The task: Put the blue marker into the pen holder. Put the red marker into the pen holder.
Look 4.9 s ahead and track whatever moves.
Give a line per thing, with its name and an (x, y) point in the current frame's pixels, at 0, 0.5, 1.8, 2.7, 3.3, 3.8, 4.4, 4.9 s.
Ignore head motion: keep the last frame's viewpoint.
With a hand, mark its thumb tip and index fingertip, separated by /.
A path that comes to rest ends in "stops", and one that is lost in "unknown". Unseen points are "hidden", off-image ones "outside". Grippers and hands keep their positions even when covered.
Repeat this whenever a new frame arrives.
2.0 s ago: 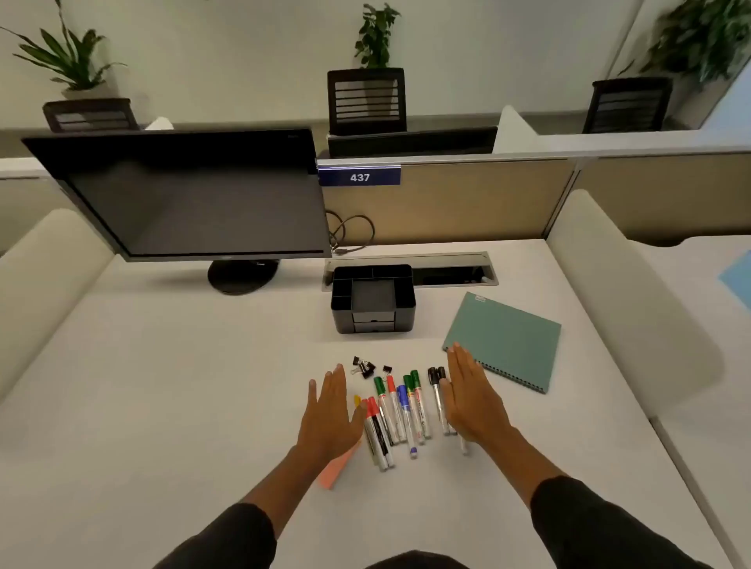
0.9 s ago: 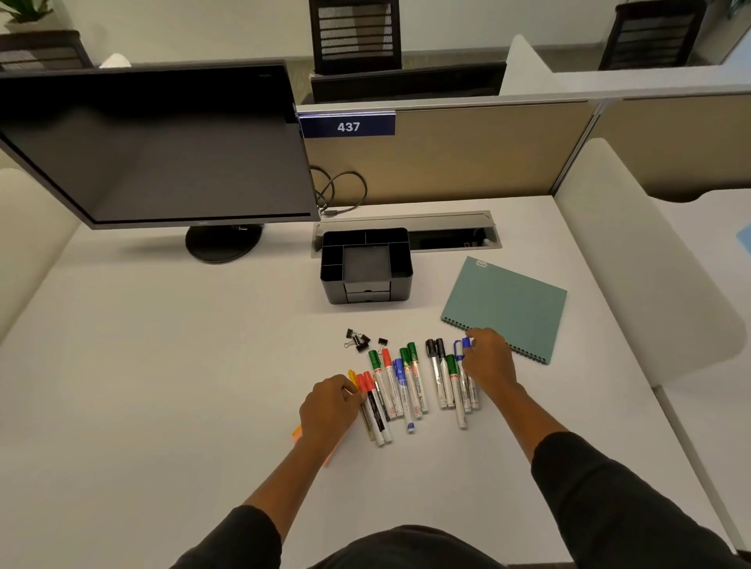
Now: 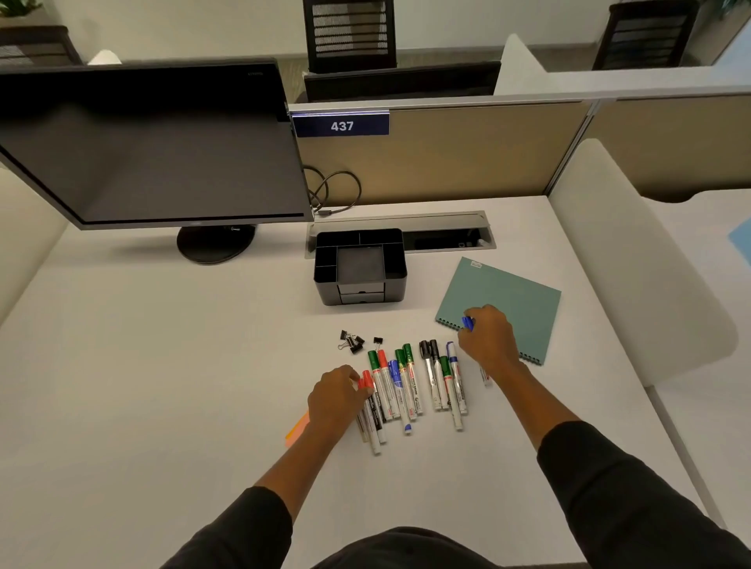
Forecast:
blue marker: (475, 346) (439, 251) (398, 250) stops
red marker: (374, 404) (378, 412) (379, 418) (324, 247) (320, 237) stops
white marker with blue trim: (458, 378) (458, 378) (458, 378) (461, 383) (467, 385) (467, 387) (477, 385) (457, 259)
left hand: (371, 386)/(358, 378) (368, 392)/(358, 388) (363, 393)/(359, 387) (299, 238)/(293, 247) (309, 223)/(306, 233) (320, 232)/(317, 243) (362, 334)/(358, 336) (374, 390)/(359, 388)
right hand: (471, 335)/(473, 336) (448, 246)/(449, 232) (412, 244)/(422, 224) (452, 356)/(461, 349) (449, 359)/(458, 350) (451, 359)/(457, 351) (458, 356)/(463, 339) (464, 260)/(464, 257)

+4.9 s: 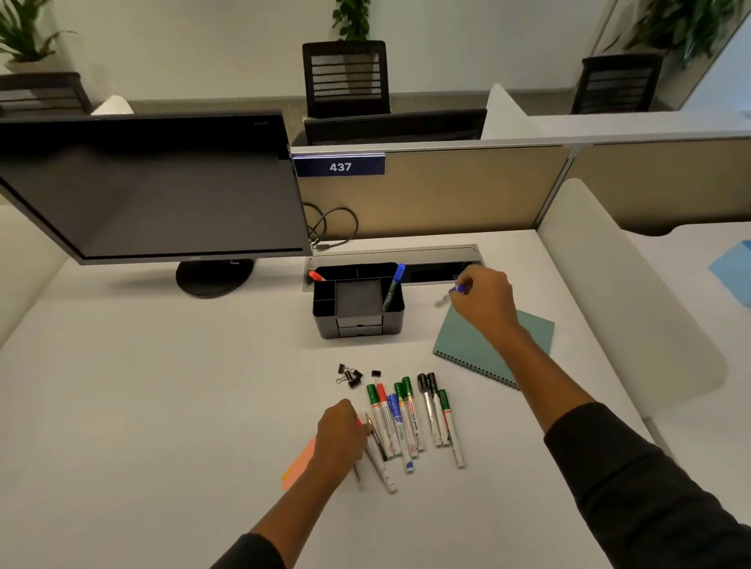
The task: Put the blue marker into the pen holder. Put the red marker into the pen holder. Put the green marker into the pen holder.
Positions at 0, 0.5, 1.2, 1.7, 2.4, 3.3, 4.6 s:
white marker with blue trim: (453, 293) (404, 286) (393, 295) stops
red marker: (377, 459) (372, 464) (369, 423) (331, 313) (319, 266) (326, 273) (320, 270)
green marker: (452, 428) (452, 428) (452, 428) (452, 428) (456, 434) (455, 435) (420, 281)
left hand: (373, 426)/(358, 424) (364, 426)/(359, 421) (362, 400)/(355, 394) (315, 312)/(299, 313) (306, 264)/(298, 264) (323, 265)/(315, 269) (336, 422)/(330, 420)
right hand: (459, 294)/(460, 291) (415, 281)/(420, 277) (409, 290)/(413, 292) (443, 381)/(455, 382) (444, 399)/(453, 395) (442, 401)/(454, 395) (429, 277)/(440, 273)

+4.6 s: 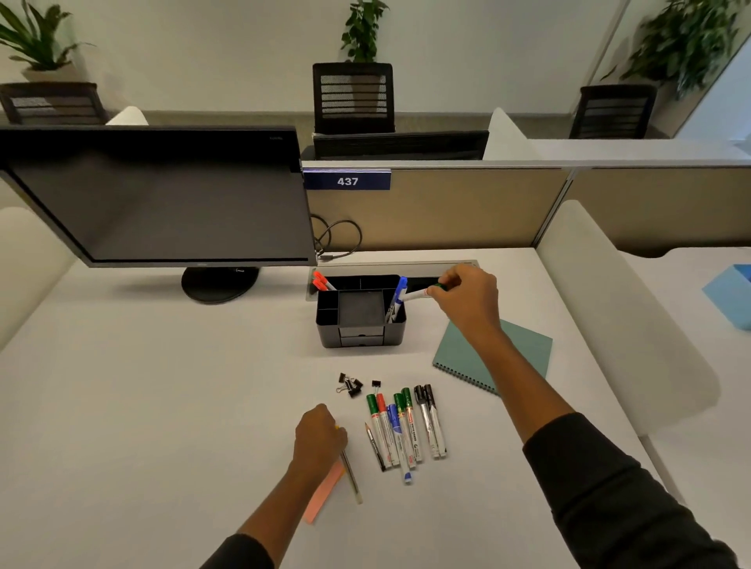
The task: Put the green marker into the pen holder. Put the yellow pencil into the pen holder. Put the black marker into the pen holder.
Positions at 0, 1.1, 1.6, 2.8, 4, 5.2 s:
green marker: (422, 293) (399, 305) stops
yellow pencil: (350, 472) (338, 461) (317, 379) (328, 306) (319, 305) (319, 305)
black marker: (435, 420) (435, 420) (435, 420) (440, 426) (451, 347) (403, 312)
left hand: (335, 431)/(329, 429) (318, 434)/(313, 446) (288, 370)/(283, 378) (318, 301)/(312, 305) (377, 409)/(365, 410) (387, 410)/(374, 396)
right hand: (432, 290)/(443, 286) (417, 303)/(410, 290) (426, 381)/(430, 370) (433, 404)/(441, 394) (453, 335)/(449, 325) (401, 312)/(406, 305)

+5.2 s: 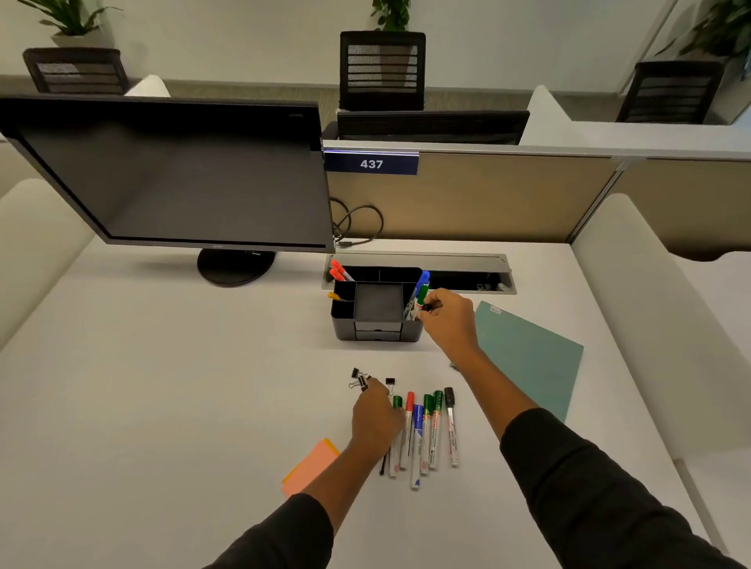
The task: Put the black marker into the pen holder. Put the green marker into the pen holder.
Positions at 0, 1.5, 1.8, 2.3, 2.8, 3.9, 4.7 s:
green marker: (395, 436) (391, 318) (401, 284) (408, 286) (409, 289) (407, 283) (407, 283)
black marker: (452, 427) (465, 443) (466, 443) (466, 441) (465, 439) (493, 359) (419, 293)
left hand: (400, 411)/(388, 396) (388, 305)/(378, 293) (398, 279)/(390, 268) (405, 282)/(400, 271) (404, 280)/(400, 267) (435, 412)/(427, 391) (436, 416)/(431, 393)
right hand: (421, 310)/(427, 303) (451, 409)/(463, 402) (451, 409)/(464, 402) (452, 411)/(464, 404) (451, 410)/(463, 401) (494, 343)/(504, 335) (428, 286)/(433, 281)

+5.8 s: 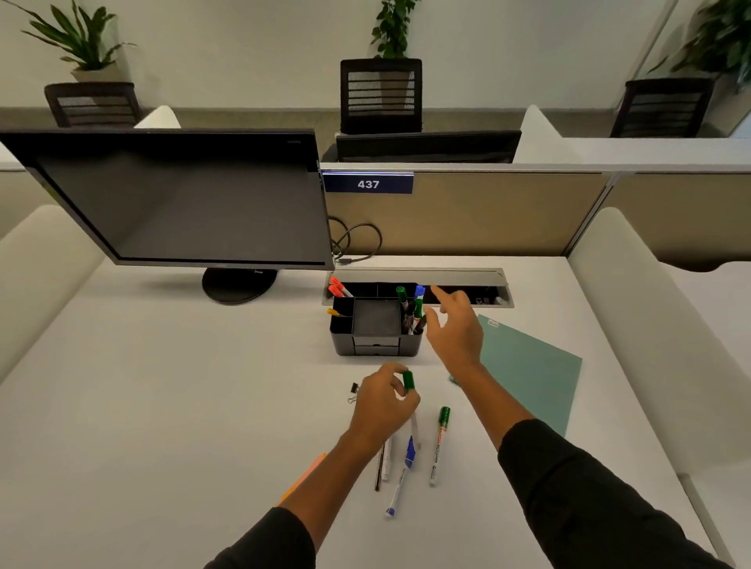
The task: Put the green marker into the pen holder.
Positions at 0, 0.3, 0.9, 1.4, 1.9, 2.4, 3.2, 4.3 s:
green marker: (412, 405) (406, 365) (382, 307) (403, 310) stops
green marker: (439, 446) (439, 446) (440, 449) (441, 449) (441, 448) (440, 448) (492, 327) (412, 321)
blue marker: (401, 475) (401, 475) (401, 475) (401, 475) (401, 475) (401, 475) (418, 450) (398, 430)
left hand: (417, 390)/(406, 371) (393, 365)/(384, 361) (373, 308)/(364, 308) (395, 304)/(389, 296) (398, 304)/(397, 293) (397, 342)/(391, 324) (417, 453)/(417, 434) (406, 409)/(403, 386)
right hand: (428, 309)/(437, 288) (451, 367)/(456, 348) (445, 411)/(453, 397) (440, 414)/(451, 415) (438, 413)/(451, 411) (441, 415)/(449, 412) (487, 337)/(488, 334) (409, 319)/(413, 316)

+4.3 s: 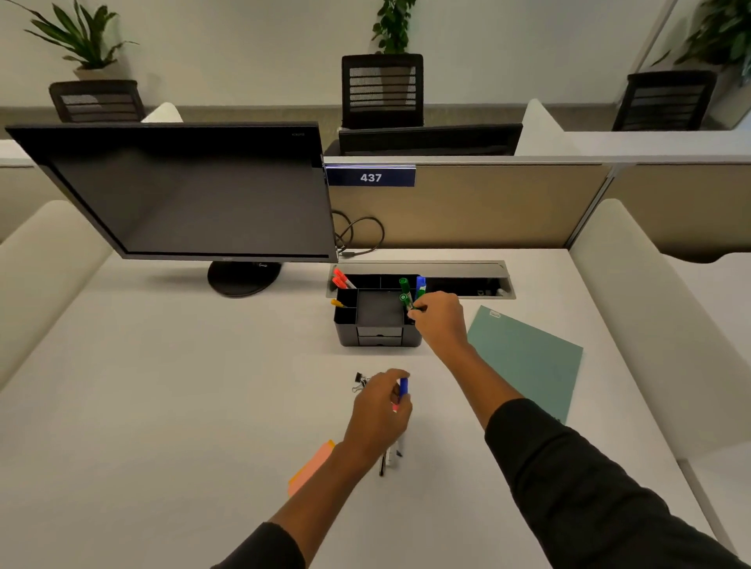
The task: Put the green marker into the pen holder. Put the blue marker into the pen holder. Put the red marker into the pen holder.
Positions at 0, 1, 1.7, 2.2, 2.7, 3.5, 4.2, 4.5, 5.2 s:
blue marker: (401, 414) (392, 290) (406, 298) (413, 296) stops
red marker: (392, 448) (392, 448) (421, 433) (425, 431) (425, 430) (468, 370) (375, 254) (360, 267) (356, 269)
thin black pencil: (383, 461) (383, 461) (383, 461) (383, 461) (383, 461) (383, 461) (383, 455) (374, 472) (382, 443)
left hand: (409, 396)/(406, 374) (385, 285)/(375, 272) (402, 295)/(397, 282) (406, 285)/(407, 274) (397, 307)/(409, 289) (391, 402)/(387, 401) (386, 431)/(379, 424) (376, 429)/(379, 420) (376, 417)/(381, 414)
right hand: (411, 309)/(416, 306) (406, 388)/(413, 382) (406, 408)/(406, 397) (412, 409)/(410, 400) (417, 412)/(411, 402) (461, 355)/(462, 346) (390, 252)/(389, 246) (376, 260)/(374, 257) (365, 277)/(365, 273)

